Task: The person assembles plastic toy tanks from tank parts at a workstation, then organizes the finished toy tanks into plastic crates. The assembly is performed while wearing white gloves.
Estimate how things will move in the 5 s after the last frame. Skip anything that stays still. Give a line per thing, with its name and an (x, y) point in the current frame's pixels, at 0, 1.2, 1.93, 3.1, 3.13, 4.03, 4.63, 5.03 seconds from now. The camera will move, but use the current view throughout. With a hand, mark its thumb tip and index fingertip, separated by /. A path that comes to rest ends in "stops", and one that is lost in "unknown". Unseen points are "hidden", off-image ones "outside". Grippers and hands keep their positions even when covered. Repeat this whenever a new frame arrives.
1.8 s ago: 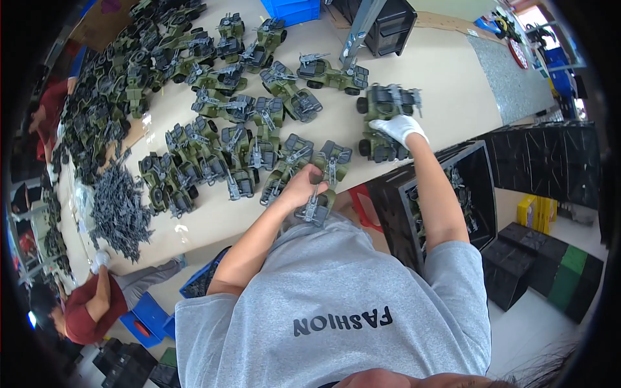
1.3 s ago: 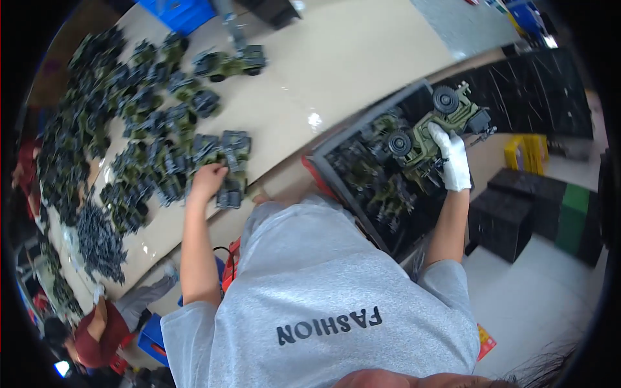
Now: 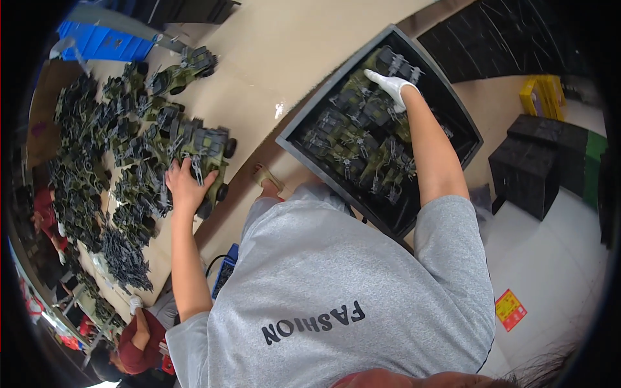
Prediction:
pair of green toy tanks: (202, 163) (355, 149) (350, 146) hidden hidden hidden (337, 124) (337, 124)
pair of green toy tanks: (182, 73) (182, 73) (182, 73) (183, 85) (185, 87) (192, 89) (171, 82) (432, 108)
pair of green toy tanks: hidden hidden hidden (145, 178) (146, 178) (156, 178) (162, 173) (169, 170)
left hand: (212, 174)/(189, 159) (337, 144)/(352, 135) (320, 148)/(337, 138) (161, 205)/(145, 195) (158, 202)/(146, 193) (161, 178)/(151, 182) (169, 165)/(154, 172) (178, 166)/(160, 166)
right hand: (363, 72)/(382, 81) (392, 130)/(391, 128) (400, 131)/(398, 129) (175, 115)/(176, 100) (176, 112)/(173, 94) (180, 108)/(188, 78) (162, 100)/(181, 78) (406, 130)/(447, 121)

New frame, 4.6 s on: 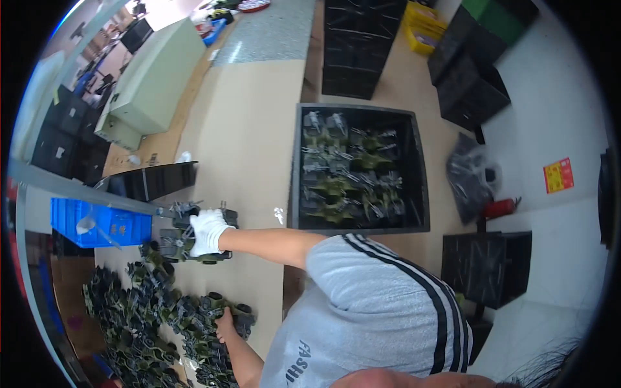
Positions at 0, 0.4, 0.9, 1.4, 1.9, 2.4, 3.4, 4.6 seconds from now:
pair of green toy tanks: (197, 235) (359, 130) (380, 135) (381, 144) (386, 135) stops
pair of green toy tanks: (225, 318) (231, 310) (373, 192) (399, 192) (399, 190) (391, 191) (383, 189) (383, 189)
left hand: (228, 308)/(217, 321) (237, 301)/(220, 311) (374, 227)/(366, 200) (399, 209)/(400, 190) (411, 195)/(390, 186) (399, 203)/(380, 187) (380, 162)/(372, 144) (296, 172)/(287, 166)
right hand: (199, 248)/(203, 228) (359, 153)/(377, 127) (378, 150)/(379, 132) (380, 154)/(376, 137) (395, 124)/(396, 113) (403, 182)/(412, 180) (411, 178)/(416, 174) (426, 187)/(435, 181)

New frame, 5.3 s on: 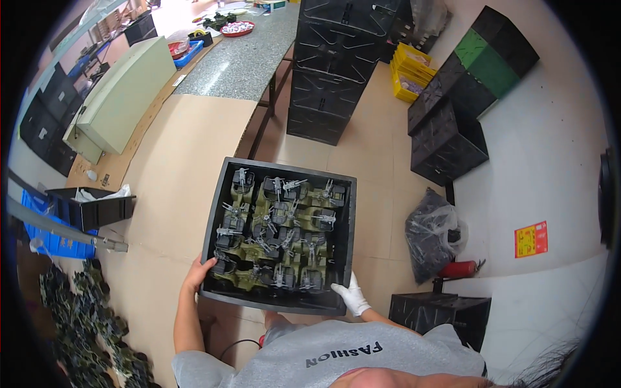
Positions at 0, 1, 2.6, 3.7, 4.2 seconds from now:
dark plastic crate of toy tanks: (279, 236) (350, 205) (321, 152) hidden hidden
left hand: (216, 259)/(215, 252) (322, 285)/(296, 255) (308, 143)/(277, 130) outside outside
right hand: (334, 286)/(341, 271) (410, 195)/(399, 178) (425, 3)/outside outside outside

